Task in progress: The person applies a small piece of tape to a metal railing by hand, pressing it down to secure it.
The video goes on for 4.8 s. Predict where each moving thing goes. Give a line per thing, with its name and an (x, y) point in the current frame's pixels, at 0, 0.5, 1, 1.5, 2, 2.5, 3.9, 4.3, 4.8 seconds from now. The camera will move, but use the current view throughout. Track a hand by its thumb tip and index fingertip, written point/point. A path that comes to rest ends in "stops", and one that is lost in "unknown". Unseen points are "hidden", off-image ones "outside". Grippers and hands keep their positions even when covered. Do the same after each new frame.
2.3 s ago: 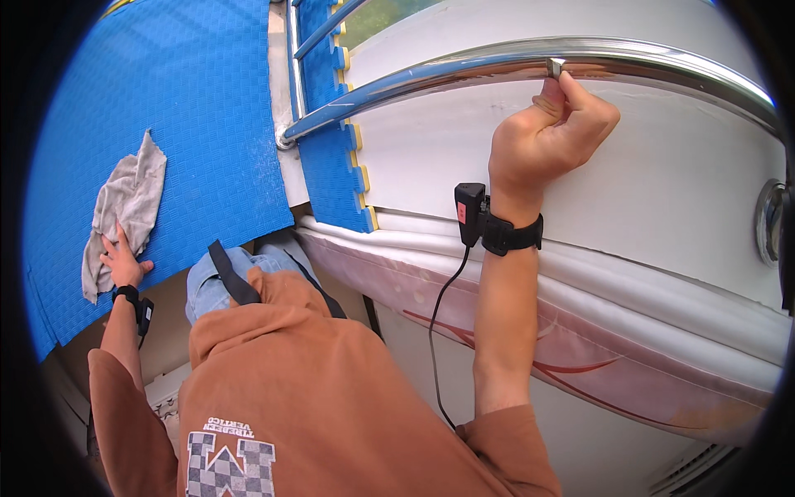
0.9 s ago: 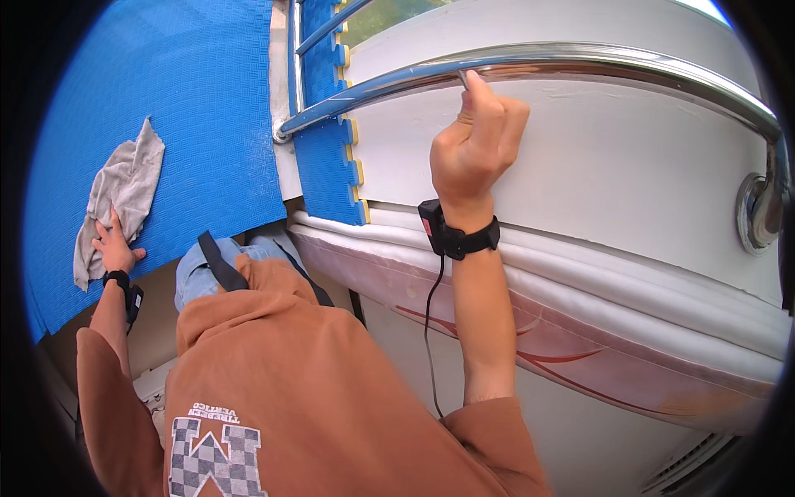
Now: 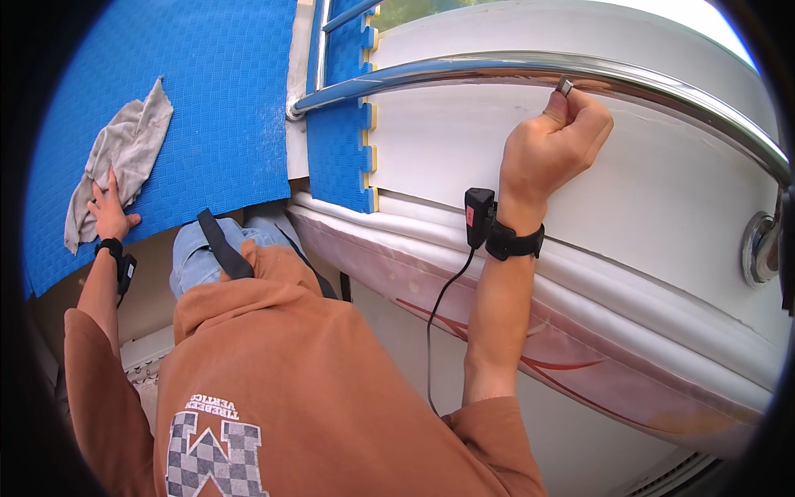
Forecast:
small metal scraper blade: (564, 88) (538, 80) (531, 75) (516, 73) (448, 80) (569, 79) (522, 80) (531, 76) (541, 76)
right hand: (559, 101)/(568, 91) (536, 99)/(545, 91) (530, 99)/(535, 89) (515, 98)/(520, 87) (454, 97)/(454, 94) (563, 92)/(578, 87) (536, 101)/(532, 79) (547, 101)/(543, 79) (553, 92)/(551, 81)

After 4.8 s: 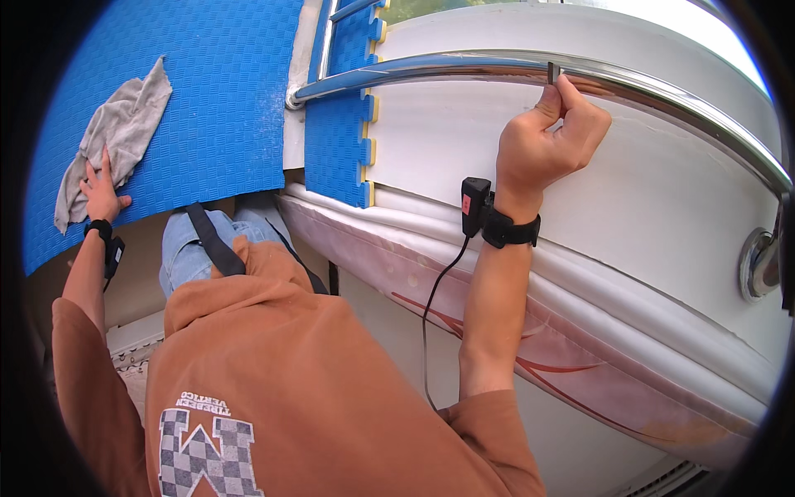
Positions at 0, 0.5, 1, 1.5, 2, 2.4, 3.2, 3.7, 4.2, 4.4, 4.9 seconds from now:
small metal scraper blade: (553, 75) (565, 77) (582, 78) (562, 79) (538, 73) (572, 84) (557, 76) (497, 74) (518, 79) (552, 78) (527, 72)
right hand: (564, 92)/(563, 80) (568, 92)/(568, 80) (567, 92)/(574, 82) (554, 93)/(563, 85) (541, 90)/(550, 82) (554, 94)/(565, 90) (542, 92)/(552, 84) (504, 89)/(507, 75) (513, 89)/(520, 81) (536, 91)/(543, 84) (518, 85)/(526, 78)

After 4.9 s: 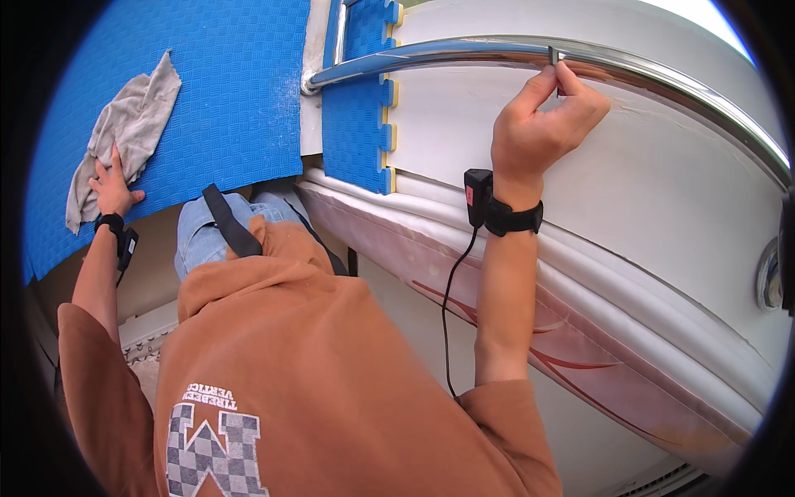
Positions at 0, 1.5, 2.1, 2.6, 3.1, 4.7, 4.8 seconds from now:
small metal scraper blade: (554, 57) (451, 127) (419, 228) (397, 265) (703, 194) (735, 144) (741, 148)
right hand: (544, 71)/(553, 64) (451, 136)/(455, 129) (422, 235)/(440, 229) (404, 265)/(416, 266) (491, 291)/(519, 276) (525, 240)/(526, 235) (525, 240)/(526, 235)

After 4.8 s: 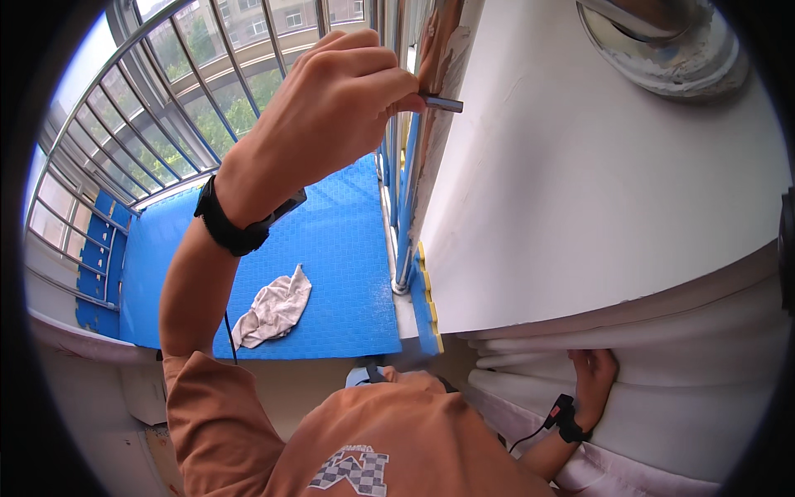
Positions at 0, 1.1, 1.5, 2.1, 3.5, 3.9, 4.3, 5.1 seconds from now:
small metal scraper blade: (440, 103) (441, 101) (423, 123) (435, 119) outside (465, 39) (443, 50) (457, 28)
left hand: (420, 109)/(412, 95) (402, 100)/(401, 100) (391, 120)/(385, 126) (399, 119)/(394, 123) (427, 4)/outside (419, 44)/(409, 40) (389, 36)/(400, 32) (406, 37)/(407, 34)
right hand: (578, 350)/(578, 345) (568, 359)/(569, 355) (565, 361)/(566, 357) (563, 354)/(564, 350) (556, 354)/(561, 347) (557, 350)/(566, 340) (556, 351)/(563, 343) (551, 356)/(557, 351)

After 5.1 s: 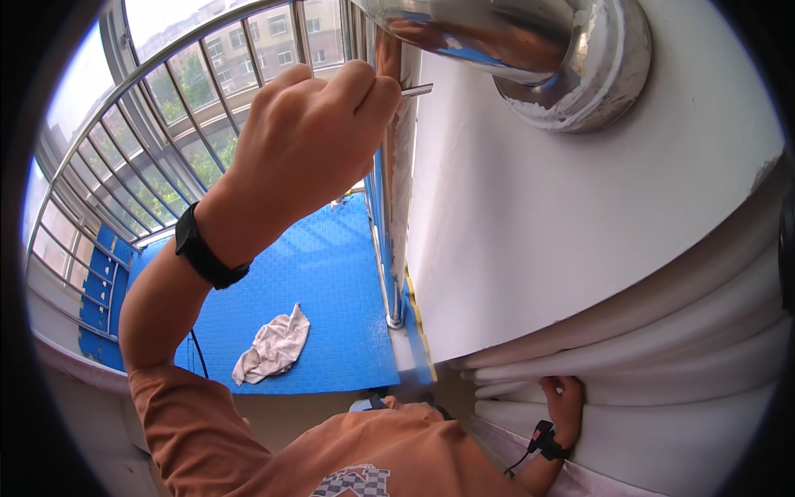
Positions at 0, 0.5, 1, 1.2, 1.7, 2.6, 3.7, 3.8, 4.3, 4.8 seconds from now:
small metal scraper blade: (414, 91) (408, 103) (389, 80) (399, 131) (399, 110) (409, 100) (407, 80) (400, 67) (396, 67) (411, 85)
left hand: (369, 105)/(368, 103) (376, 109)/(368, 115) (362, 99)/(351, 110) (367, 129)/(357, 140) (370, 101)/(355, 105) (379, 100)/(373, 108) (367, 93)/(359, 87) (368, 88)/(358, 80) (362, 92)/(359, 77) (371, 98)/(371, 92)

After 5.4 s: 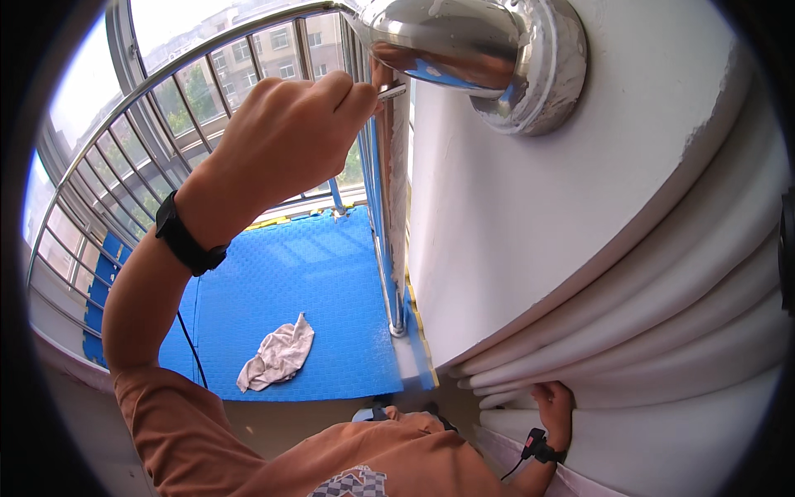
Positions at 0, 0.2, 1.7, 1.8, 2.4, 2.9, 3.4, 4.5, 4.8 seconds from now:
small metal scraper blade: (390, 92) (390, 86) (402, 94) (412, 111) (401, 96) (410, 134) (402, 123) (412, 120) (415, 129)
left hand: (351, 114)/(357, 104) (355, 119)/(362, 109) (368, 125)/(364, 119) (374, 139)/(370, 130) (367, 124)/(360, 118) (377, 150)/(368, 143) (361, 144)/(362, 131) (378, 134)/(373, 124) (381, 145)/(377, 139)

